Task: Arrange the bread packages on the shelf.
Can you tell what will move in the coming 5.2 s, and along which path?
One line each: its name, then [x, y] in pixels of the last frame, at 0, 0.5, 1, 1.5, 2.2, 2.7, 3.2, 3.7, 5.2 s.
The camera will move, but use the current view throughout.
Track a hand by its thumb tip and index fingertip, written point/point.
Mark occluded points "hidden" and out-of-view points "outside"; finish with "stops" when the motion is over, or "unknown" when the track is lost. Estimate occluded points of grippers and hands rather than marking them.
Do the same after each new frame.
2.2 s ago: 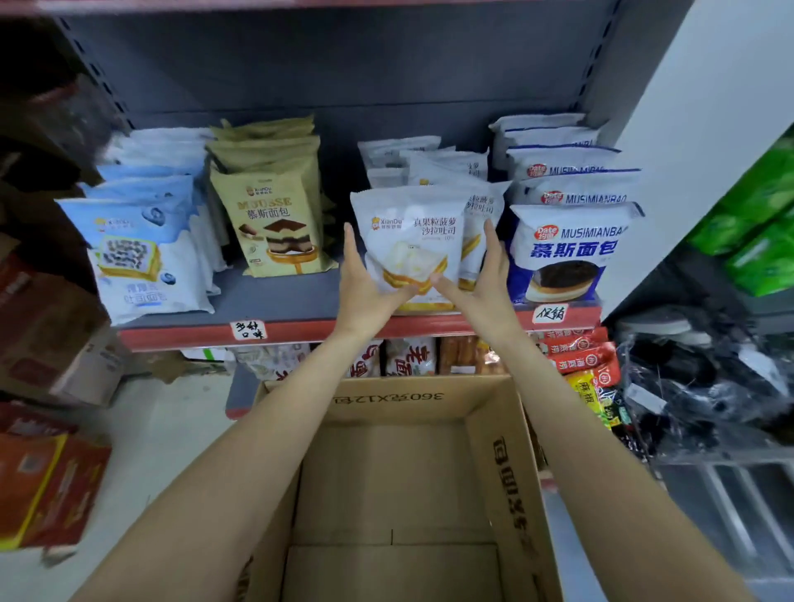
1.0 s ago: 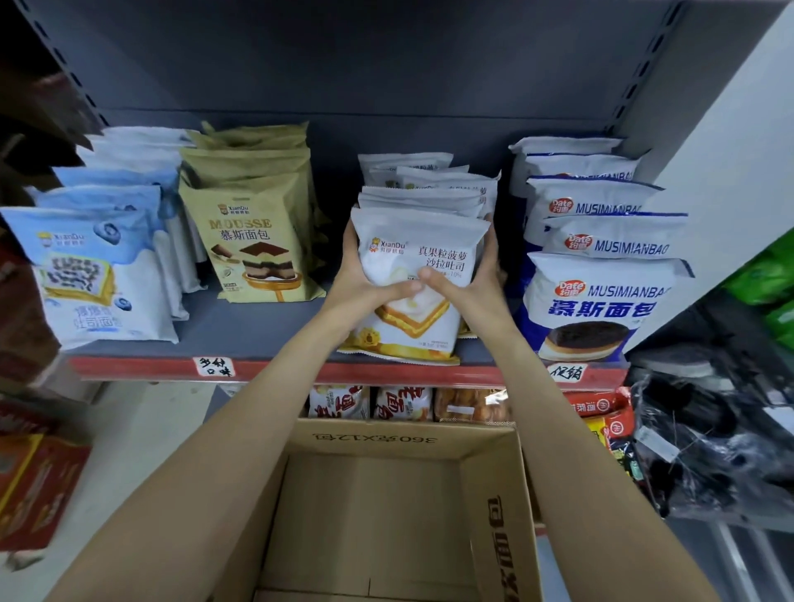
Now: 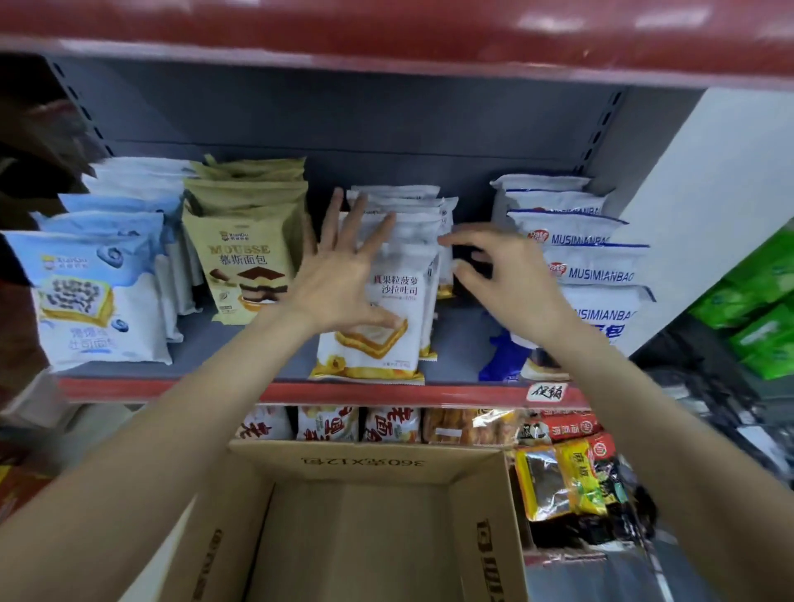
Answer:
white pineapple toast package: [378, 313] [378, 313] [374, 316] [373, 318] [374, 317] [373, 316] [373, 318] [374, 289] [376, 271]
white pineapple toast package: [395, 191] [391, 194] [387, 192] [383, 194] [379, 184] [382, 186] [381, 187] [369, 168] [358, 169]
left hand: [403, 320]/[396, 205] [398, 320]/[410, 220] [400, 320]/[410, 226] [400, 320]/[409, 226] [401, 320]/[410, 228] [400, 320]/[409, 227] [401, 318]/[409, 227] [386, 329]/[416, 235] [376, 279]/[322, 204]
right hand: [456, 263]/[440, 238] [430, 186]/[417, 180] [413, 189]/[413, 186] [407, 188]/[401, 181] [405, 177]/[403, 170] [421, 194]/[425, 196] [416, 193]/[425, 187] [410, 167]/[416, 172] [395, 182]/[392, 184]

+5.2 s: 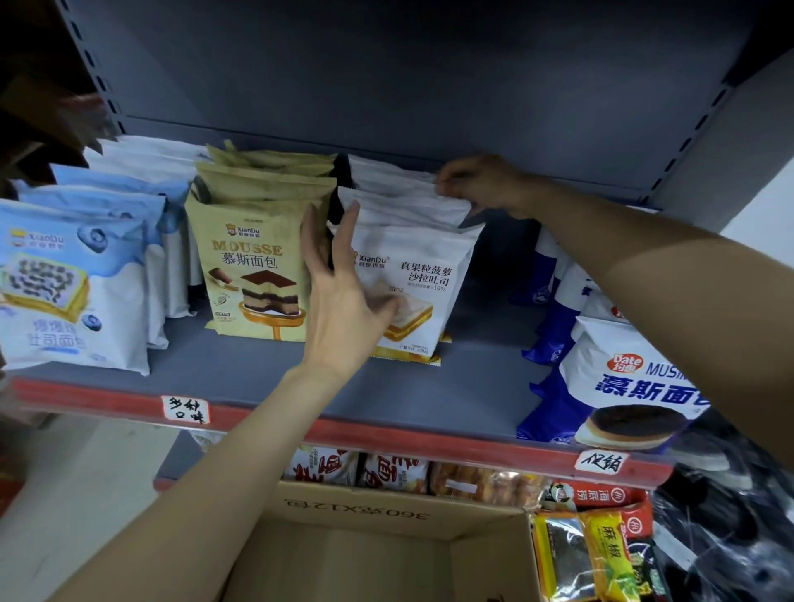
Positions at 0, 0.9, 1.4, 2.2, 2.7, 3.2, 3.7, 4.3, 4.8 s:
white pineapple toast package: [397, 169] [421, 169] stops
left hand: [404, 299]/[353, 203] [348, 223]/[339, 214] [422, 301]/[381, 241] [403, 349]/[393, 232] [416, 349]/[386, 227] [422, 335]/[370, 222] [412, 264]/[332, 183] [416, 327]/[355, 239] [636, 416]/[578, 293]
right hand: [435, 191]/[431, 193] [428, 266]/[517, 257] [412, 308]/[443, 257] [418, 347]/[468, 248] [424, 285]/[479, 224] [440, 194]/[460, 176] [474, 205]/[510, 176] [422, 322]/[476, 270] [776, 467]/outside

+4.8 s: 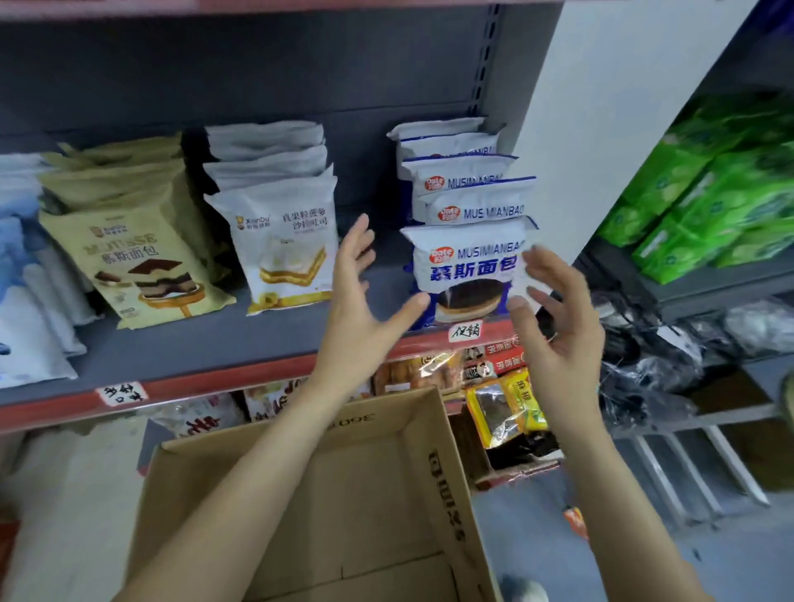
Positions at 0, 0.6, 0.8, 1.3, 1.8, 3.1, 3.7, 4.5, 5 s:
blue and white mousse bread package: [469, 272] [472, 267] [473, 265] [462, 264] [469, 266] [464, 280] [461, 283] [475, 270] [454, 255]
blue and white mousse bread package: [474, 205] [477, 205] [463, 205] [447, 207] [470, 204] [472, 208] [476, 209] [470, 209] [454, 198]
blue and white mousse bread package: [459, 174] [459, 174] [445, 174] [430, 175] [447, 173] [443, 184] [450, 183] [426, 171] [426, 171]
blue and white mousse bread package: [434, 128] [434, 128] [434, 128] [434, 128] [427, 131] [420, 129] [404, 120] [416, 129] [416, 129]
left hand: [429, 292]/[368, 216] [482, 283]/[390, 225] [471, 283]/[383, 228] [463, 279]/[377, 229] [466, 170]/[435, 135] [469, 200]/[447, 169] [470, 201]/[450, 171] [408, 203]/[406, 172] [456, 272]/[425, 234]
right hand: [509, 297]/[526, 249] [530, 204]/[487, 202] [519, 198]/[478, 192] [515, 187]/[474, 184] [489, 122]/[469, 122] [427, 115]/[418, 112] [418, 96]/[406, 98] [569, 175]/[532, 142] [450, 287]/[467, 223]

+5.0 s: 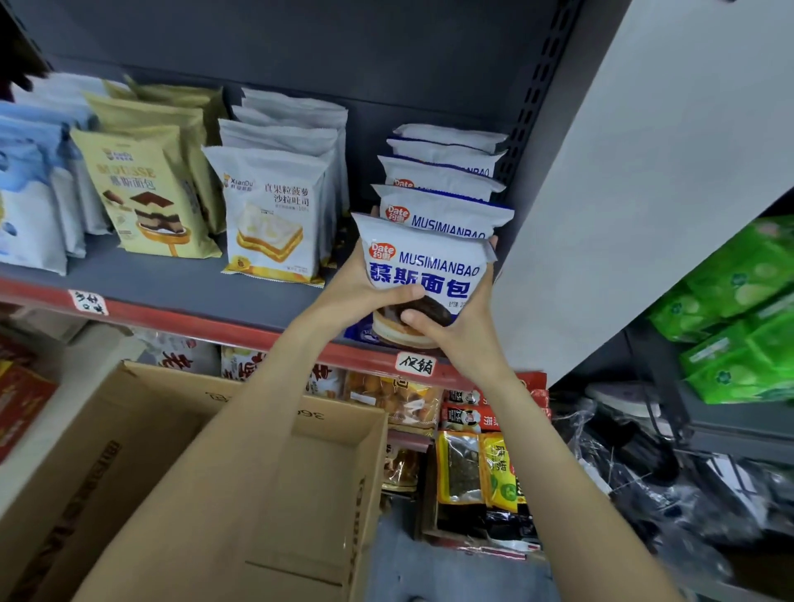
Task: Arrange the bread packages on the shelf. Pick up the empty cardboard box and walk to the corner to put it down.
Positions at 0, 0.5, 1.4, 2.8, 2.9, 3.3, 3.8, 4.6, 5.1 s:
blue and white mousse bread package: [419, 276] [416, 278] [242, 436] hidden hidden hidden hidden hidden hidden
blue and white mousse bread package: [440, 215] [435, 211] [237, 325] hidden hidden hidden hidden hidden hidden
empty cardboard box: [217, 496] [217, 496] [217, 496] outside outside outside outside outside [56, 194]
left hand: [420, 296]/[406, 246] [419, 288]/[395, 239] outside outside outside outside outside outside outside
right hand: [400, 308]/[458, 248] [401, 315]/[455, 251] outside outside outside outside outside outside outside

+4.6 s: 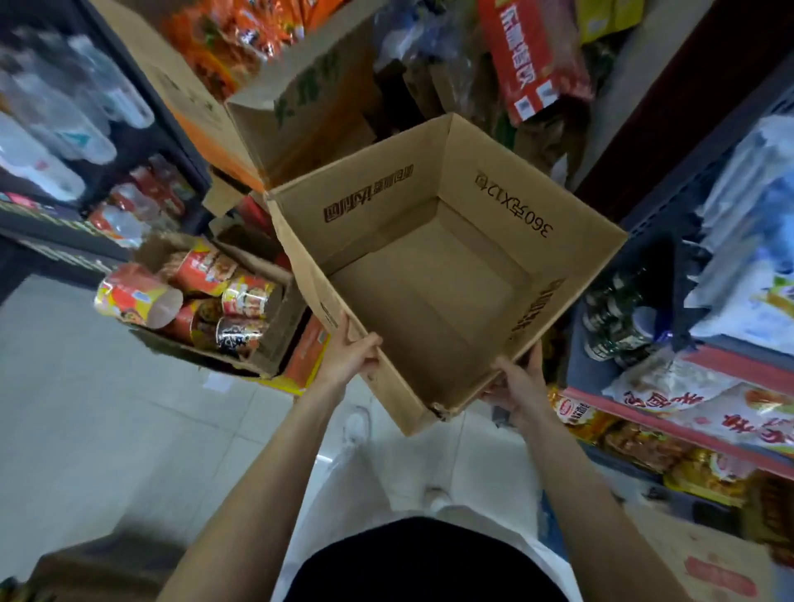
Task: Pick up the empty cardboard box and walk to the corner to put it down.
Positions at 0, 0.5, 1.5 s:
empty cardboard box: [434, 271] [467, 128] [496, 65]
left hand: [381, 336]/[343, 311] [401, 186]/[383, 173] [454, 137]/[453, 144]
right hand: [481, 357]/[526, 332] [481, 236]/[529, 233] [531, 142]/[555, 122]

